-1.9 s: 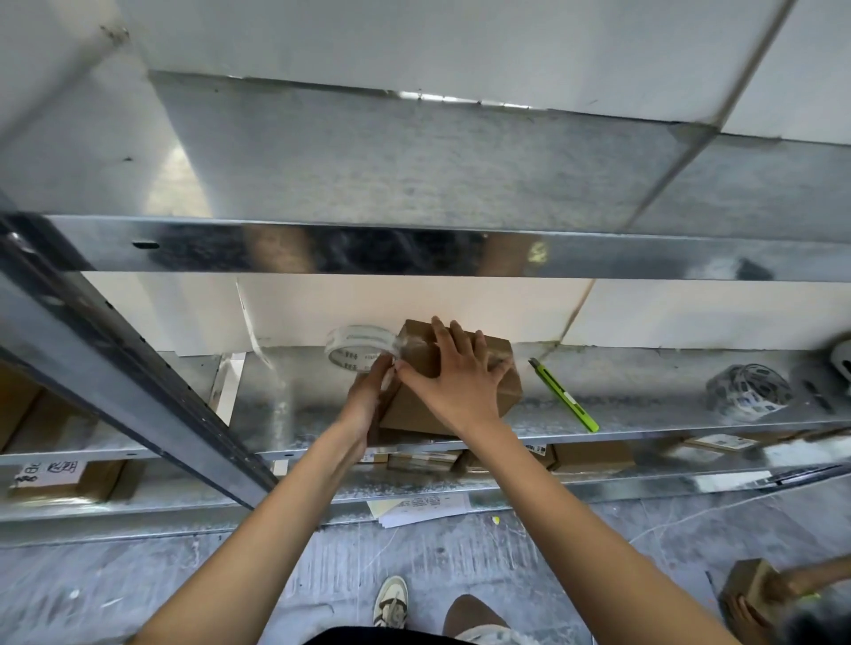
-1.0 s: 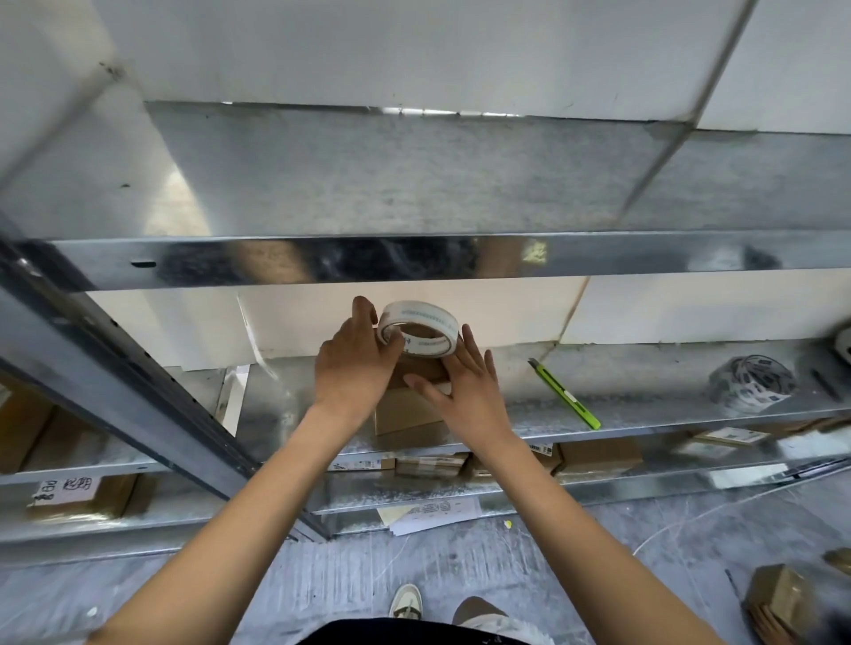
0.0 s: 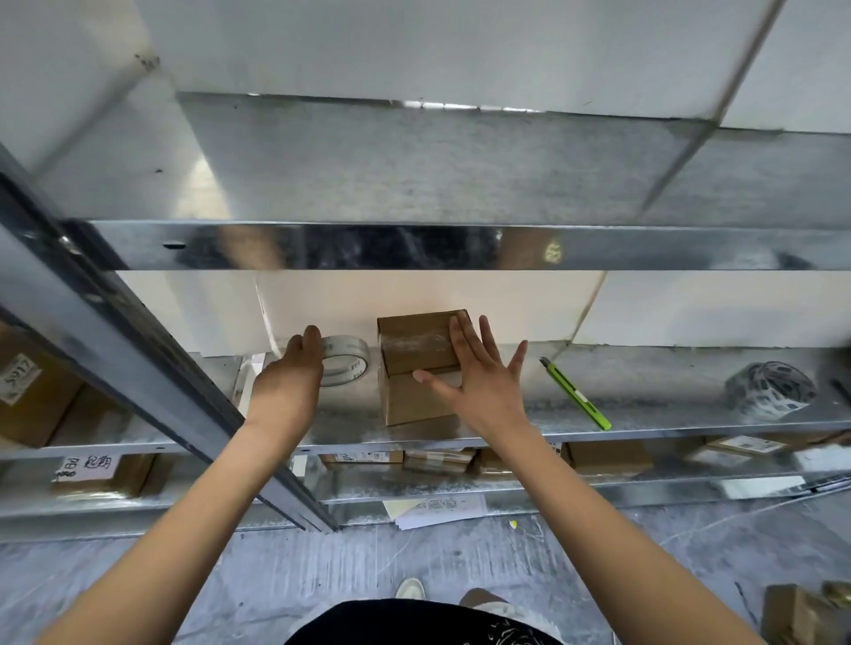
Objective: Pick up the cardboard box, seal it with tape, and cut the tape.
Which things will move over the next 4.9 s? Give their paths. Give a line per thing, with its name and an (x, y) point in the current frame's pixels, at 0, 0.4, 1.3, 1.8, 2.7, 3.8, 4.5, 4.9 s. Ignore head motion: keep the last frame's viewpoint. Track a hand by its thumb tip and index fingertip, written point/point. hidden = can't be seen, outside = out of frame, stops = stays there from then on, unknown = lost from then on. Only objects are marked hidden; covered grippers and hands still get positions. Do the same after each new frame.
roll of clear tape: (339, 360) (345, 388) (387, 446) (391, 452) (401, 436) (408, 440) (410, 443) (399, 443)
green utility knife: (576, 394) (576, 394) (576, 394) (576, 394) (576, 394) (475, 385) (433, 392) (429, 394)
left hand: (287, 393)/(307, 363) (331, 392)/(327, 384) (408, 414)/(398, 348) (406, 417)/(387, 370) (409, 406)/(403, 412) (419, 401)/(413, 409) (420, 404)/(414, 412) (417, 418)/(407, 421)
right hand: (417, 372)/(455, 313) (373, 387)/(445, 327) (424, 398)/(415, 320) (429, 396)/(416, 320) (423, 395)/(422, 318) (476, 388)/(455, 356) (448, 391)/(426, 384) (452, 388)/(428, 383)

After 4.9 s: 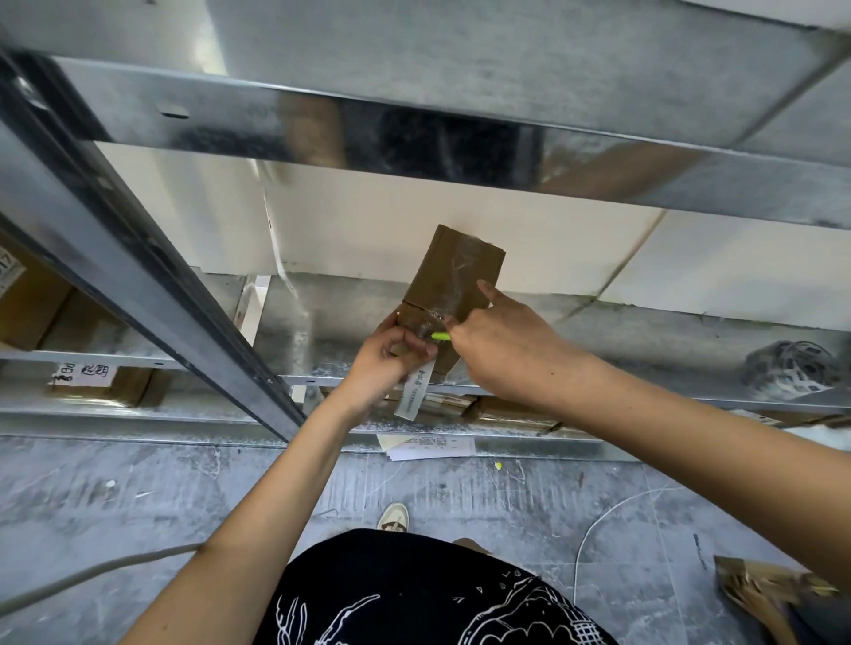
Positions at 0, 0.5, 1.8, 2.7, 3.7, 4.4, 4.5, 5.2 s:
small brown cardboard box: (448, 293) (445, 291) (447, 289) (462, 295) (463, 292) (461, 296) (461, 284) (468, 334)
roll of clear tape: (415, 386) (344, 344) (320, 320) stops
green utility knife: (452, 338) (489, 304) (547, 352) stops
left hand: (434, 361)/(424, 364) (350, 321)/(340, 315) (412, 250)/(412, 238) (414, 279)/(410, 298) (414, 279)/(425, 277) (378, 257)/(402, 277) (384, 247)/(398, 262) (442, 371)/(423, 282)
right hand: (481, 335)/(453, 327) (505, 313)/(487, 286) (432, 320)/(470, 253) (441, 247)/(435, 235) (474, 301)/(477, 263) (508, 298)/(520, 287) (502, 304)/(525, 287) (498, 348)/(527, 307)

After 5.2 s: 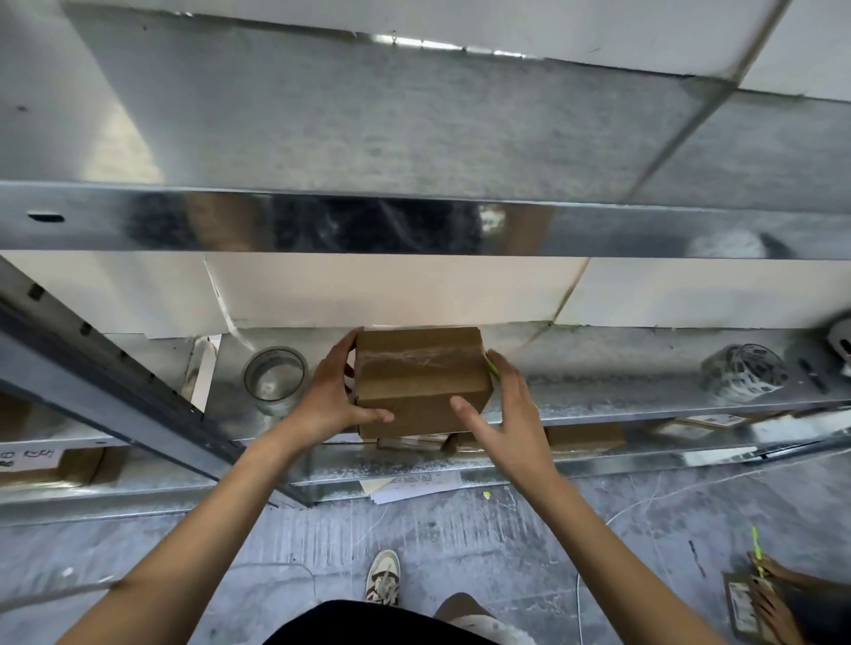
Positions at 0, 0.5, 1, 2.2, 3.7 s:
small brown cardboard box: (420, 379) (423, 384) (419, 383) (494, 497) (560, 414)
left hand: (398, 420)/(371, 330) (385, 416)/(366, 345) (396, 419)/(372, 336) (432, 473)/(455, 476) (534, 404)/(519, 392)
right hand: (449, 392)/(475, 345) (362, 405)/(370, 367) (449, 379)/(463, 340) (583, 474)/(531, 472) (582, 394)/(576, 397)

